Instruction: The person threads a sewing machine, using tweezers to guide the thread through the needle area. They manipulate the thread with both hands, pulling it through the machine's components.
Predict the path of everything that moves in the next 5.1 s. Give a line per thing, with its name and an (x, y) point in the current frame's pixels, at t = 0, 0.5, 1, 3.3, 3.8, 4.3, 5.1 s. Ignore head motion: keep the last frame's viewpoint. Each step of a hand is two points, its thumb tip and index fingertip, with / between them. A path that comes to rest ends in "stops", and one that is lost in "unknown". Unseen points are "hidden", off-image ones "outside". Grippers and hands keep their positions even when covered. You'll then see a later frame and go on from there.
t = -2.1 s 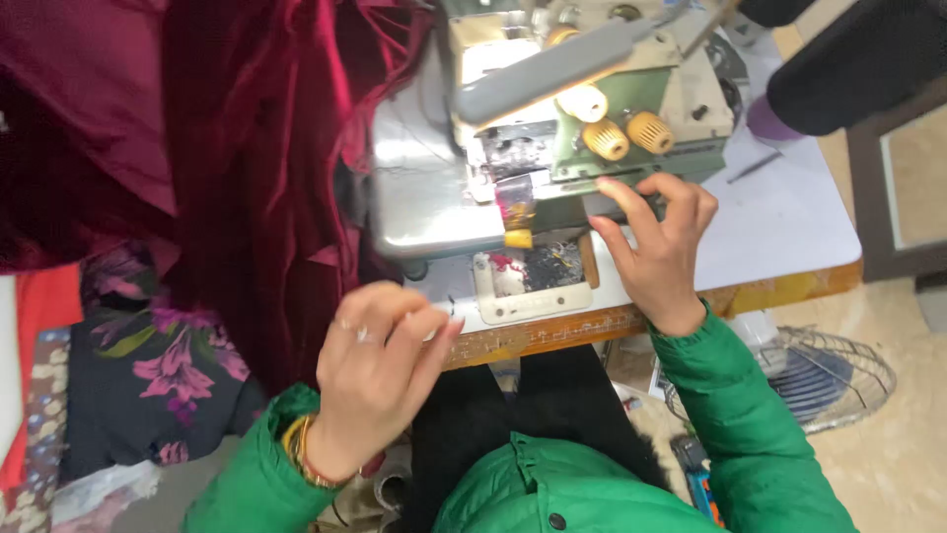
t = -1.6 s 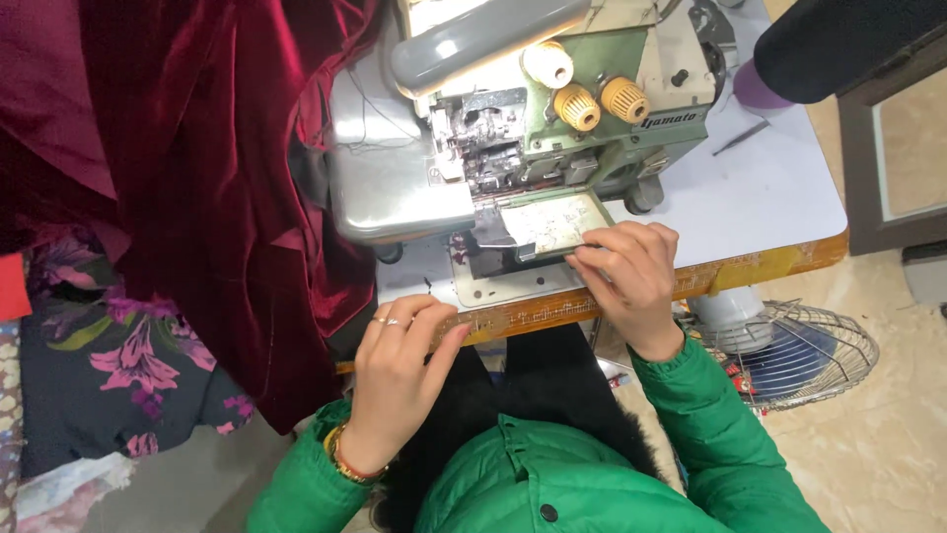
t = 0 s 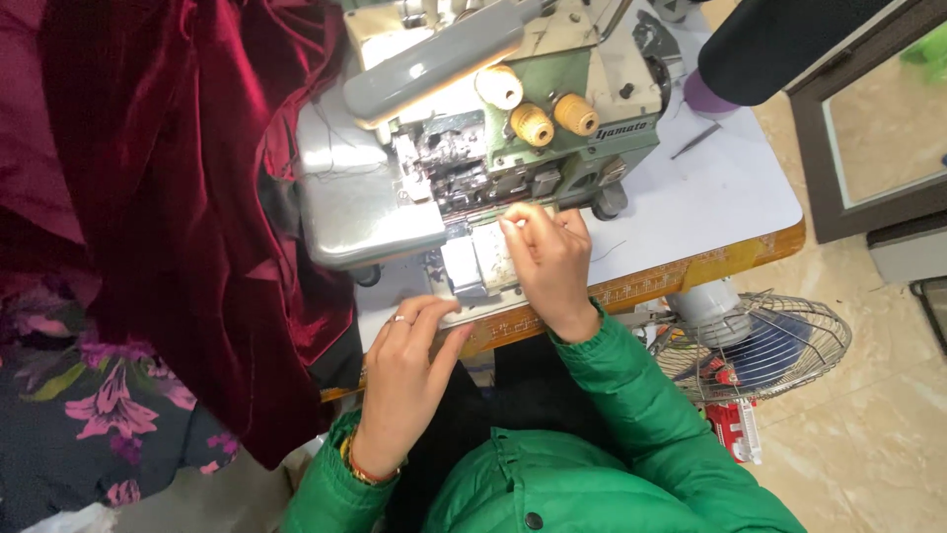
left hand: (466, 330)/(457, 309) (482, 286)/(474, 271) (478, 262)/(472, 235) (493, 246)/(509, 211) (491, 239)/(513, 203) (513, 234)/(510, 228) (512, 403)/(504, 410)

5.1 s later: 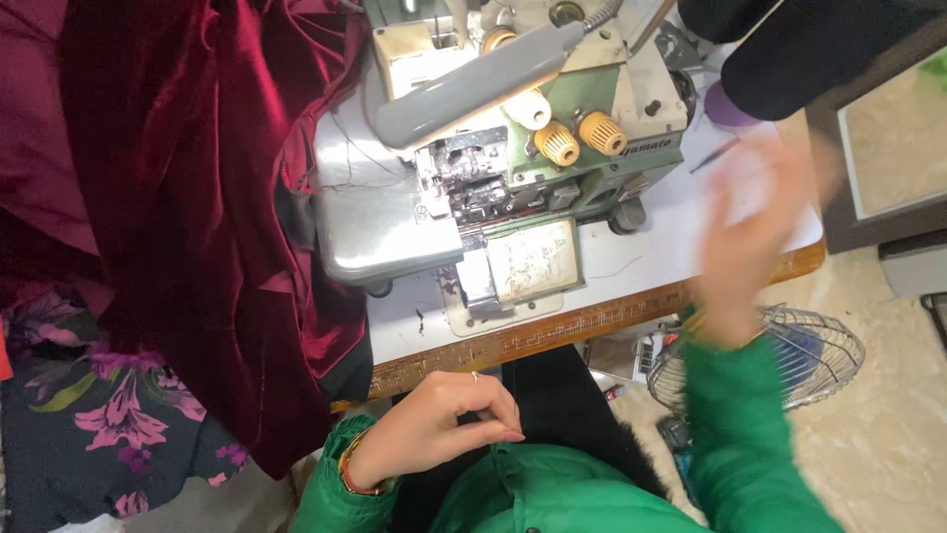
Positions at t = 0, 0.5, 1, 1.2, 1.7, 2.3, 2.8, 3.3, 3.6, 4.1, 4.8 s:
thin black thread: hidden hidden hidden hidden hidden (513, 385) (519, 352) (524, 326) (512, 326) (492, 326) (482, 316)
left hand: (519, 432)/(511, 439) (511, 429)/(496, 434) (511, 428)/(497, 437) (515, 434)/(499, 440) (508, 450)/(500, 454) (512, 473)/(508, 472) (469, 320)/(486, 282) (469, 346)/(472, 339) (507, 358)/(481, 377) (487, 320)/(475, 337) (480, 312)/(449, 279)

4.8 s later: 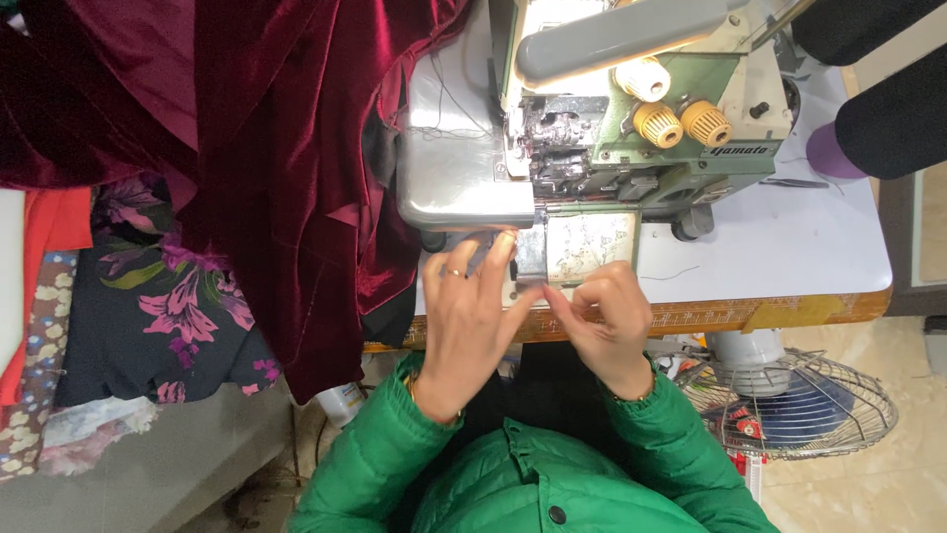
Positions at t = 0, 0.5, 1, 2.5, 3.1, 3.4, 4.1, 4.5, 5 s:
thin black thread: (539, 287) (559, 306) hidden (612, 256) (610, 239) hidden hidden hidden hidden
left hand: (539, 283)/(517, 242) (519, 296)/(495, 274) (545, 268)/(560, 240) (608, 261)/(607, 261) (600, 236)/(578, 271) (591, 227)/(569, 277) (511, 264)/(505, 306) (504, 257)/(496, 298) (506, 238)/(507, 287)
right hand: (550, 287)/(576, 316) (592, 342)/(573, 319) (525, 409)/(536, 367) (609, 263)/(611, 267) (624, 238)/(606, 270) (655, 237)/(619, 267) (802, 147)/(806, 122) (807, 164)/(795, 150) (802, 191)/(788, 164)

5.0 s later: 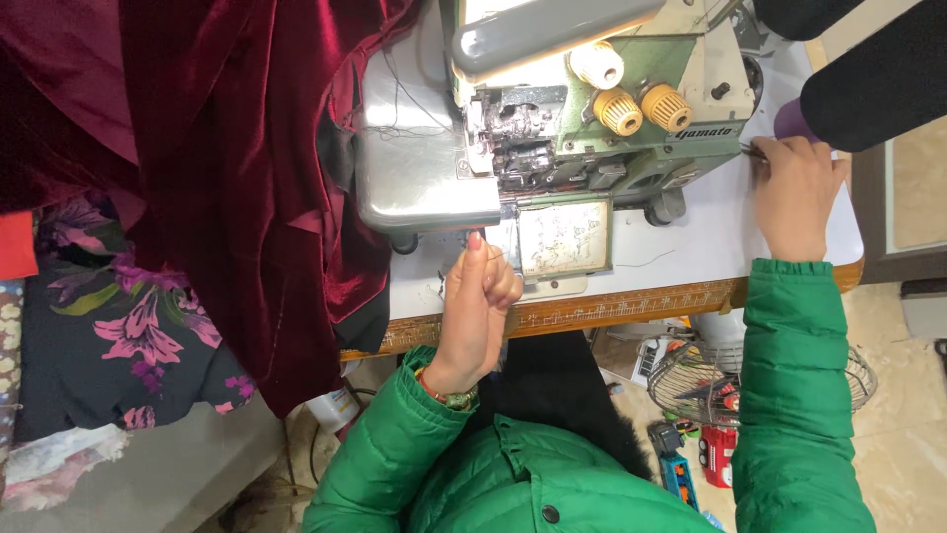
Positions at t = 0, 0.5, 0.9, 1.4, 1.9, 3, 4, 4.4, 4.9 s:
metal tweezers: (752, 150) (785, 160) (618, 263) (590, 262) (575, 260) (567, 281) (556, 276) (544, 282) (544, 295)
thin black thread: hidden hidden hidden (542, 238) (542, 235) (540, 260) (542, 255) (528, 254) (527, 246)
left hand: (474, 239)/(479, 289) (489, 232)/(495, 279) (507, 227)/(516, 263) (528, 221)/(542, 263) (530, 222)/(547, 260) (494, 223)/(599, 222) (573, 266)/(576, 217) (484, 231)/(565, 208) (496, 232)/(547, 192)
right hand: (772, 169)/(757, 143) (791, 180)/(795, 172) (620, 269)/(629, 233) (578, 257)/(582, 245) (579, 250)/(582, 248) (591, 267)/(592, 254) (587, 258)/(586, 253) (575, 266)/(579, 250) (556, 272)/(564, 263)

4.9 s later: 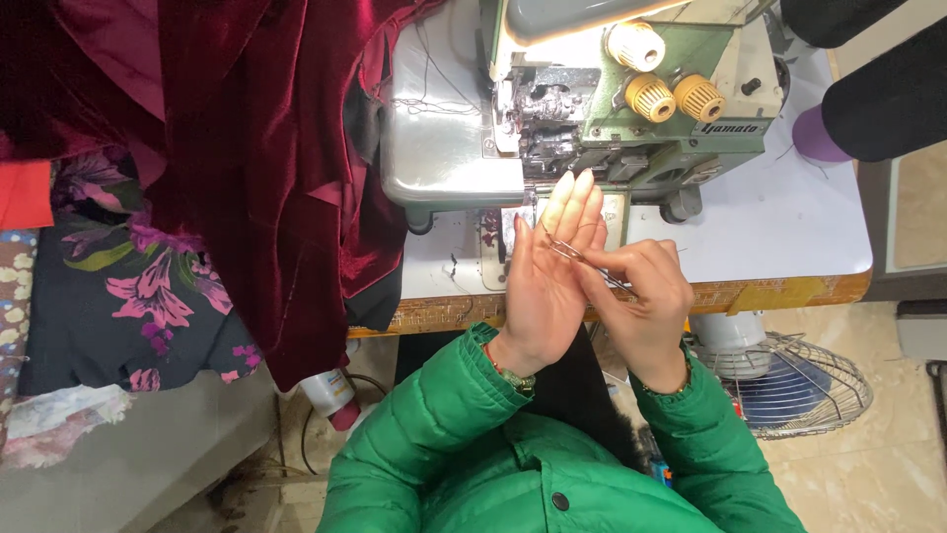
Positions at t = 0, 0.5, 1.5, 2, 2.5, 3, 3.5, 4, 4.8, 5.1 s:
metal tweezers: (592, 265) (588, 259) (594, 253) (648, 216) (664, 222) (613, 206) (595, 193) stops
thin black thread: (547, 234) (548, 233) (557, 235) (614, 199) (622, 200) (579, 191) stops
left hand: (518, 218)/(570, 182) (527, 215)/(573, 183) (550, 221)/(583, 190) (597, 277)/(604, 235) (588, 249)/(588, 203) (596, 274)/(584, 227) (593, 272)/(583, 227) stops
right hand: (576, 261)/(585, 252) (579, 256)/(587, 246) (593, 253)/(600, 245) (660, 216)/(662, 218) (679, 220)/(679, 225) (617, 198)/(617, 205) (603, 188)/(607, 199) stops

